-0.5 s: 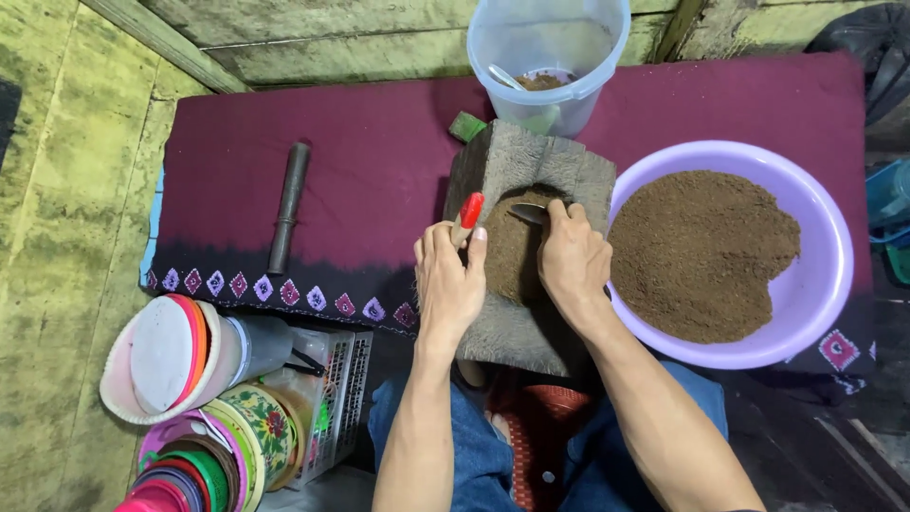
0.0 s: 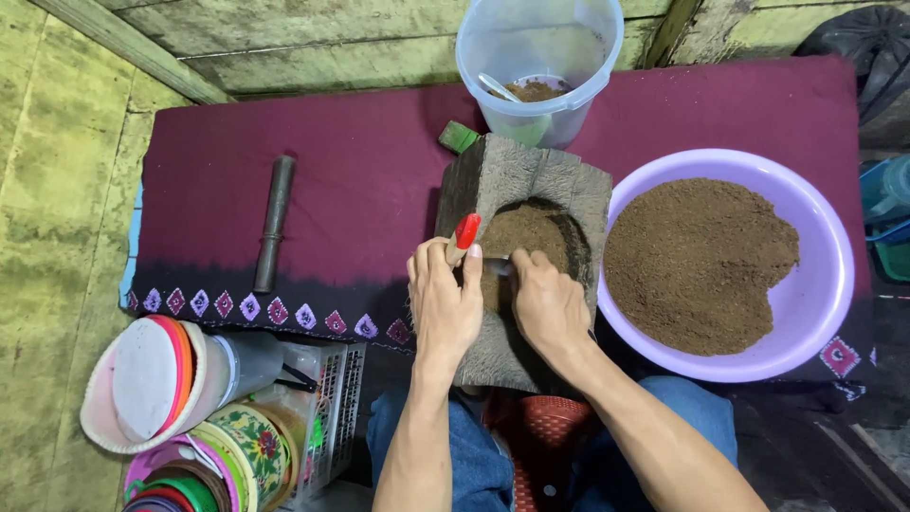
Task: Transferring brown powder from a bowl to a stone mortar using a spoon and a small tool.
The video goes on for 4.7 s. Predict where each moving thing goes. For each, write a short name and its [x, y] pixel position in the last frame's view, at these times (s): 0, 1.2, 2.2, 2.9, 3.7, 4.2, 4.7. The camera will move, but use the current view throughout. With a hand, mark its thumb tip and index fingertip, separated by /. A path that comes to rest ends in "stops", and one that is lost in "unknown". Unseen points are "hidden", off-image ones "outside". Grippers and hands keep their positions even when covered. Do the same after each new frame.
metal spoon: [498, 266] [526, 220] [511, 236] [502, 248] [517, 243] [501, 248] [525, 214]
right hand: [529, 272]/[518, 276] [547, 230]/[542, 237] [540, 253]/[530, 248] [535, 261]/[523, 255] [546, 254]/[528, 248] [540, 265]/[522, 259] [549, 233]/[545, 229]

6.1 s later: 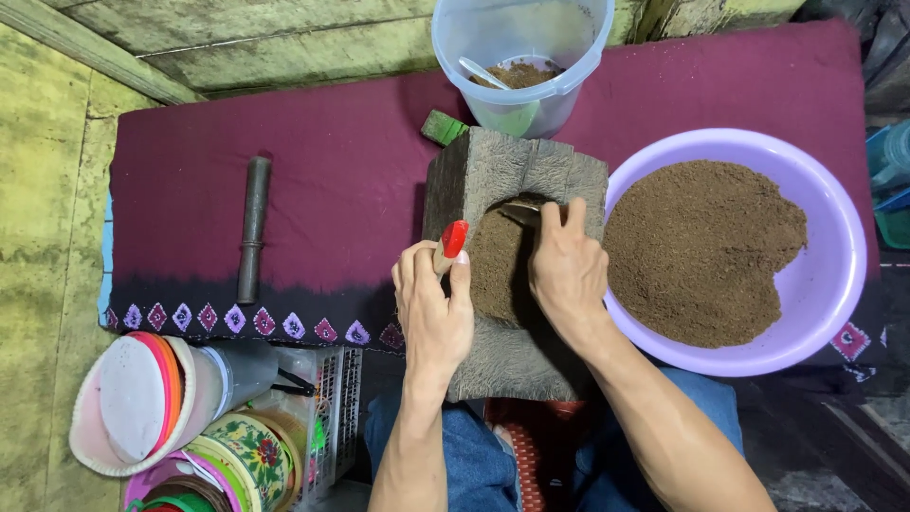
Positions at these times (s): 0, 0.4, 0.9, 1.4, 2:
metal spoon: [522, 212] [486, 261] [505, 218] [494, 278] [489, 241]
right hand: [554, 246]/[547, 225] [513, 276]/[504, 273] [529, 230]/[524, 237] [519, 280]/[507, 285] [520, 251]/[514, 250]

